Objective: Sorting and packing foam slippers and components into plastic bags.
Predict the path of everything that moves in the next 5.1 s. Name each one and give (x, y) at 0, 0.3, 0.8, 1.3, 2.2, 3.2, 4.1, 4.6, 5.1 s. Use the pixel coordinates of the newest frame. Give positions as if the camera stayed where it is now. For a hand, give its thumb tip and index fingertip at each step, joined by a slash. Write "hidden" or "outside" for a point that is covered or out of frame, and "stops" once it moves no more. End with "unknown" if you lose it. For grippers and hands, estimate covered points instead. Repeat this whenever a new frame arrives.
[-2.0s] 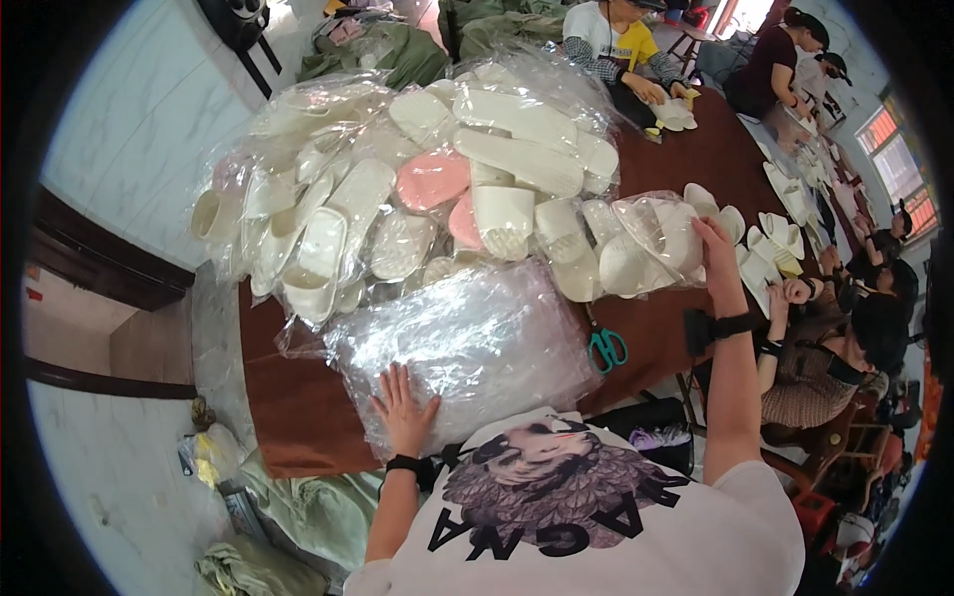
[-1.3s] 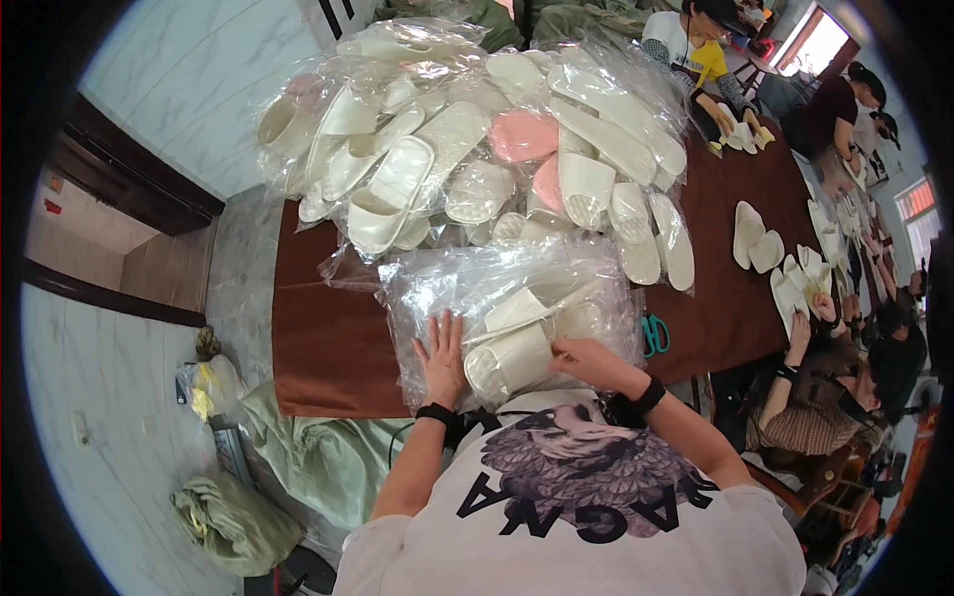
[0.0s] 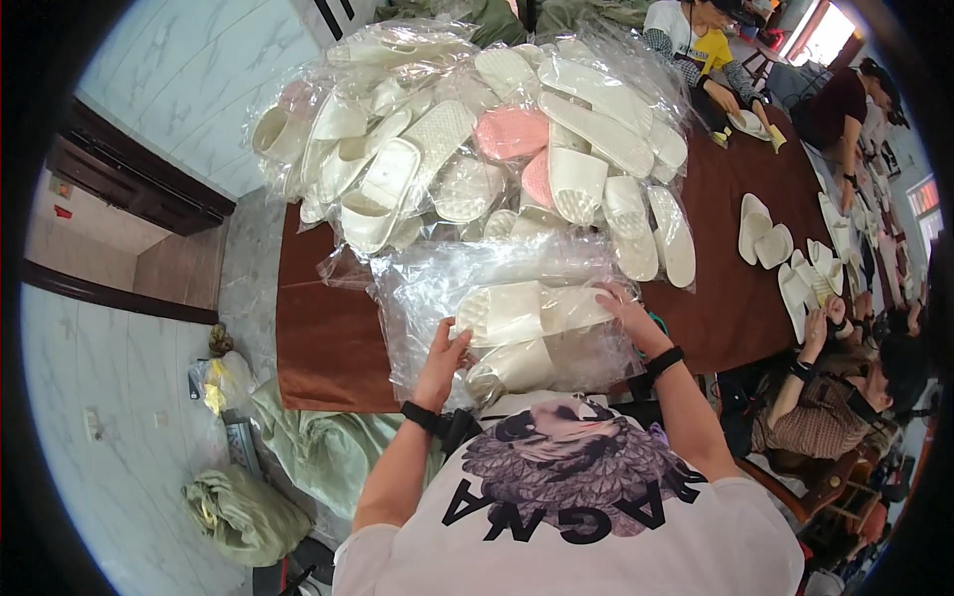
pair of white foam slippers: (529, 334) (527, 333) (538, 315) (545, 314) (585, 313) (733, 267) (754, 204) stops
pair of white foam slippers: (650, 231) (650, 231) (650, 231) (650, 231) (650, 231) (650, 231) (735, 265) (514, 324) (500, 326)
clear plastic bag: (537, 334) (530, 333) (515, 318) (501, 318) (468, 308) (508, 310) (508, 310) hidden hidden
clear plastic bag: (650, 231) (650, 231) (650, 231) (650, 231) (650, 231) (650, 231) (728, 260) (508, 311) (512, 320)
left hand: (467, 333)/(464, 324) (464, 329)/(462, 317) (422, 309)/(432, 303) (428, 336)/(434, 335) (408, 337)/(403, 334) (458, 344)/(429, 303) (465, 358)/(440, 314) (468, 358)/(449, 327) (464, 357)/(447, 332)
right hand: (599, 300)/(596, 289) (594, 315)/(590, 306) (600, 304)/(597, 284) (605, 302)/(603, 283) (650, 297)/(652, 276) (778, 302)/(779, 295) (764, 268)/(776, 258) (574, 267)/(564, 241) (586, 304)/(587, 299)

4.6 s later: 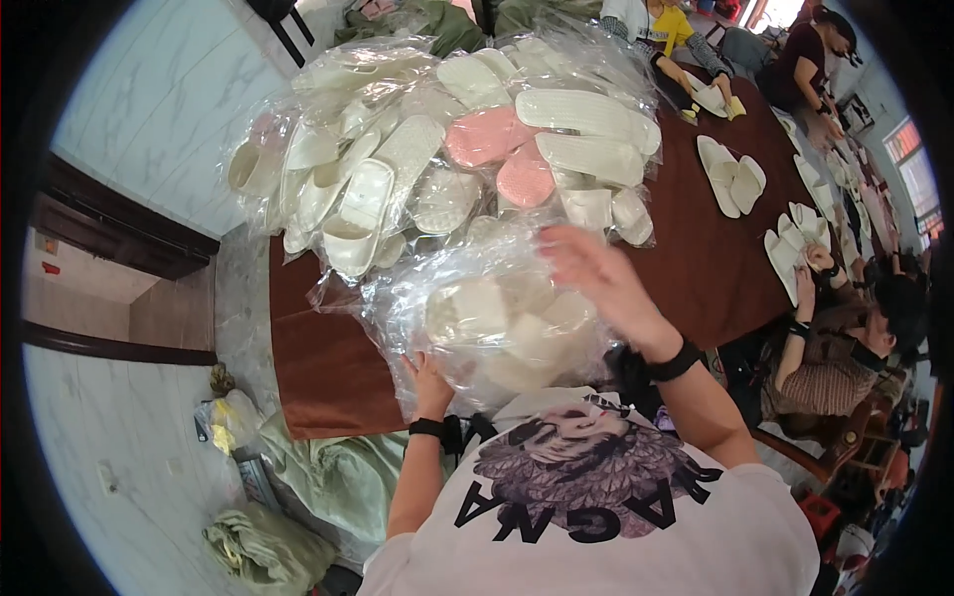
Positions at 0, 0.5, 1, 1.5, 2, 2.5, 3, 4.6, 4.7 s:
pair of white foam slippers: (507, 328) (494, 332) (494, 332) (494, 332) (494, 332) (493, 337) (586, 278) (524, 313) (524, 313)
clear plastic bag: (499, 316) (503, 326) (498, 325) (492, 321) (491, 327) (493, 327) (476, 329) (483, 323) (483, 323)
left hand: (467, 368)/(445, 339) (464, 367)/(444, 344) (461, 363)/(444, 342) (415, 374)/(411, 361) (433, 372)/(426, 362) (436, 370)/(433, 358) (396, 375)/(394, 366) (469, 326)/(471, 326) (471, 326)/(473, 326)
right hand: (558, 265)/(545, 240) (576, 299)/(577, 294) (572, 291)/(577, 267) (595, 280)/(592, 271) (560, 303)/(553, 295) (536, 318)/(535, 296) (634, 272)/(635, 266) (641, 325)/(645, 298) (641, 326)/(644, 300)

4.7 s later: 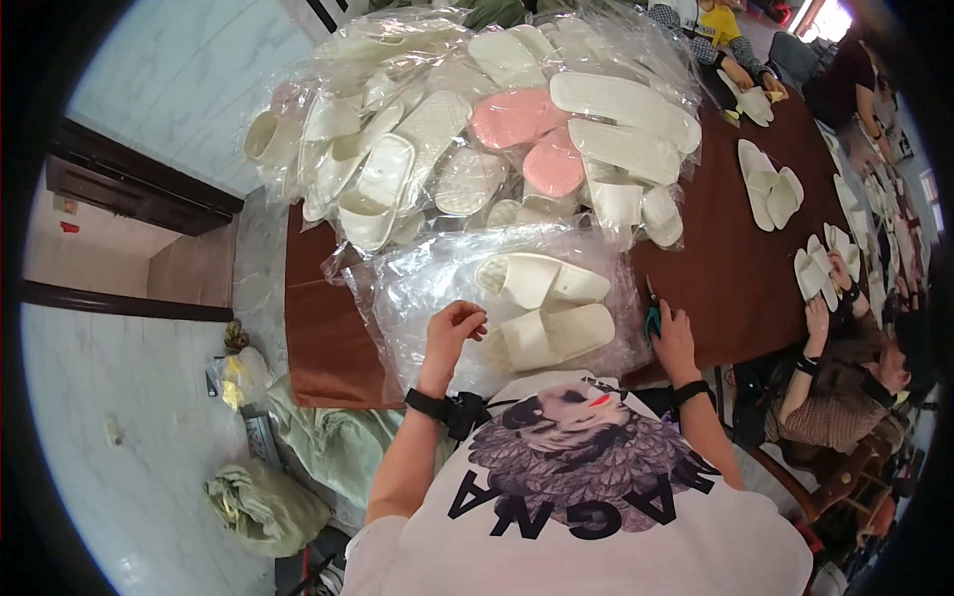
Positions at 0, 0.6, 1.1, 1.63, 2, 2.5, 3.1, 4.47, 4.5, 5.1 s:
pair of white foam slippers: (546, 310) (546, 310) (546, 310) (546, 310) (546, 310) (546, 310) (546, 310) (569, 296) (570, 298) (595, 277)
teal-handled scissors: (653, 314) (571, 341) (526, 347) (525, 350) (588, 330) (659, 318) (669, 311) stops
thin clear string: hidden hidden (489, 320) (480, 320) (393, 310) (295, 297) (229, 321) hidden hidden hidden
left hand: (480, 314)/(482, 314) (480, 306)/(480, 306) (489, 305)/(490, 306) (480, 298)/(481, 300) (441, 294)/(443, 296) (268, 329)/(271, 327) (250, 335)/(251, 335) (497, 271)/(495, 263) (498, 269)/(496, 262) (498, 306)/(500, 292)
right hand: (656, 329)/(663, 302) (584, 349)/(583, 303) (541, 352)/(541, 329) (540, 354)/(535, 330) (601, 333)/(592, 303) (672, 305)/(676, 284) (690, 330)/(697, 317) (632, 361)/(632, 347) (634, 365)/(632, 353) (618, 344)/(622, 332)

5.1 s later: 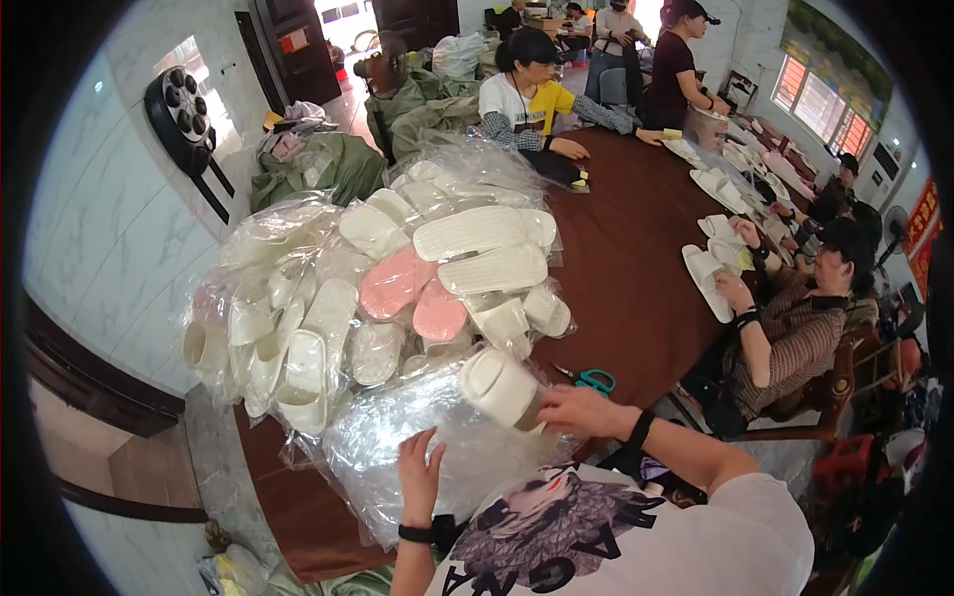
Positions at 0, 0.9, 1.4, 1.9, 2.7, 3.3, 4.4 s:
pair of white foam slippers: (504, 390) (574, 171) stops
pair of white ribbed-sole slippers: (481, 250) (474, 253) (535, 252) (479, 364) (473, 457) (473, 457) (568, 366)
clear plastic bag: (481, 250) (474, 252) (534, 252) (490, 359) (468, 452) (464, 454) (436, 447)
left hand: (438, 446)/(435, 434) (453, 486)/(417, 457) (451, 479)/(415, 451) (409, 463)/(400, 451) (407, 467)/(399, 465) (402, 465)/(401, 462) (368, 477)/(367, 476)
right hand: (551, 433)/(550, 422) (518, 296)/(505, 268) (573, 234)/(574, 233) (548, 355)/(533, 344) (542, 412)/(536, 408) (514, 428)/(513, 402) (653, 339)/(651, 341)

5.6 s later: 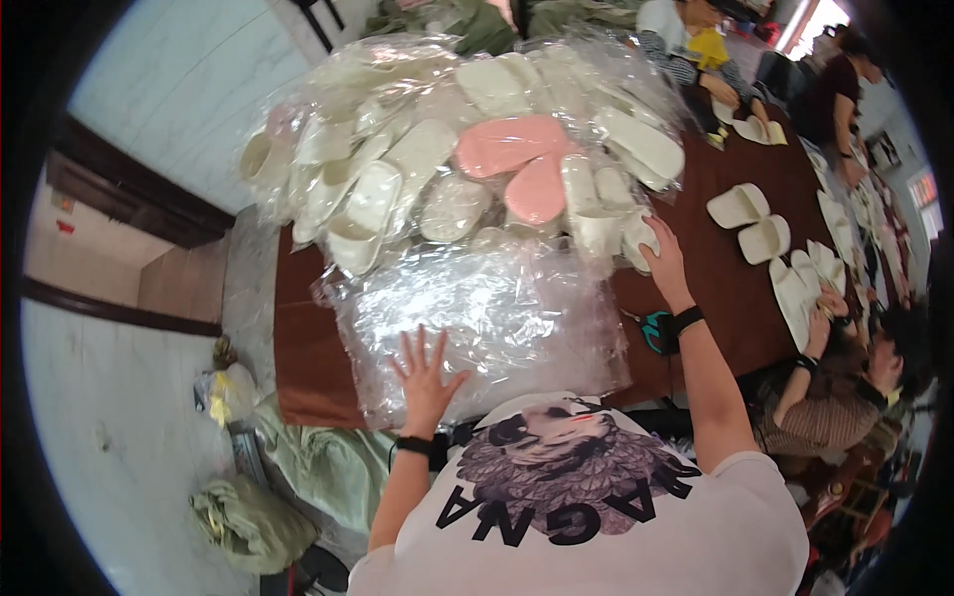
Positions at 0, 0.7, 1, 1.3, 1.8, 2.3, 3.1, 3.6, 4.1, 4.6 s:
pair of white textured slippers: (611, 221) (657, 265) (631, 268) (516, 299) (465, 341) (465, 341) (465, 341) (473, 335) (486, 330) (522, 320)
clear plastic bag: (611, 221) (662, 260) (627, 280) (409, 414) (465, 348) (471, 343) (475, 340) (475, 335) (483, 330) (489, 329)
left hand: (461, 370)/(439, 332) (471, 375)/(452, 335) (470, 368)/(452, 329) (472, 368)/(465, 331) (408, 361)/(402, 346) (418, 360)/(409, 343) stops
right hand: (645, 246)/(648, 220) (673, 248)/(675, 245) (693, 242)/(694, 243) (599, 271)/(604, 266) (575, 310)/(569, 307) (541, 346)/(539, 341) (537, 335)/(534, 328) (526, 321)/(536, 305) (530, 306)/(534, 298) (572, 290)/(578, 290)

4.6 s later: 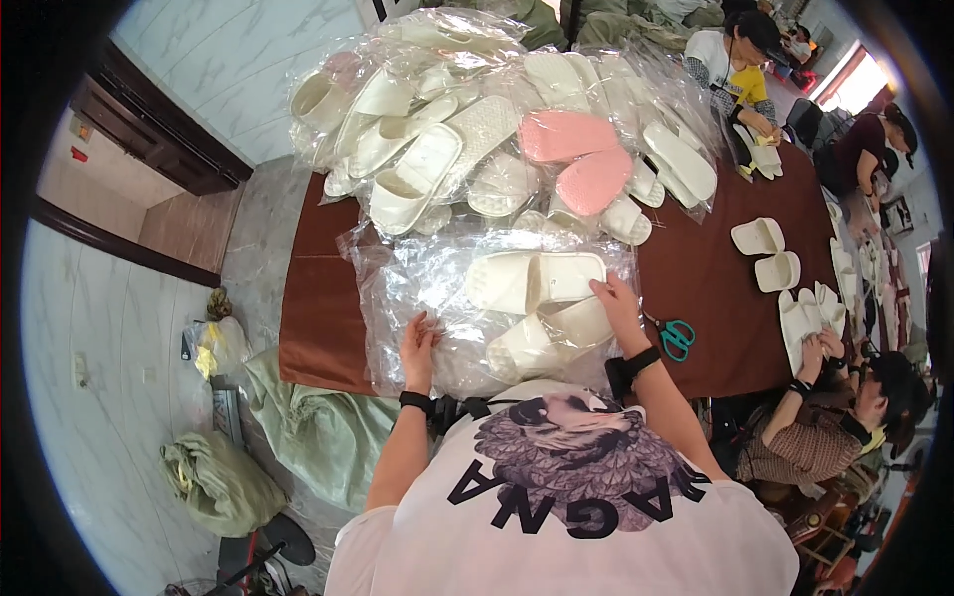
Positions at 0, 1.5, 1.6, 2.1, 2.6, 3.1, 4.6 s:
pair of white textured slippers: (543, 308) (522, 326) stops
teal-handled scissors: (672, 335) (672, 335) (672, 335) (661, 331) (677, 327) (504, 320) (649, 312)
thin clear string: hidden hidden hidden hidden hidden (477, 311) (315, 257)
left hand: (428, 334)/(424, 315) (469, 327)/(467, 316) (475, 327)/(471, 318) (462, 323)/(464, 320) (460, 313)/(466, 313) (463, 309)/(467, 314) (296, 265)/(287, 252)
right hand: (596, 285)/(599, 287) (667, 308)/(671, 301) (682, 320)/(689, 308) (658, 340)/(665, 317) (676, 333)/(671, 317) (527, 333)/(522, 297) (664, 331)/(677, 307)

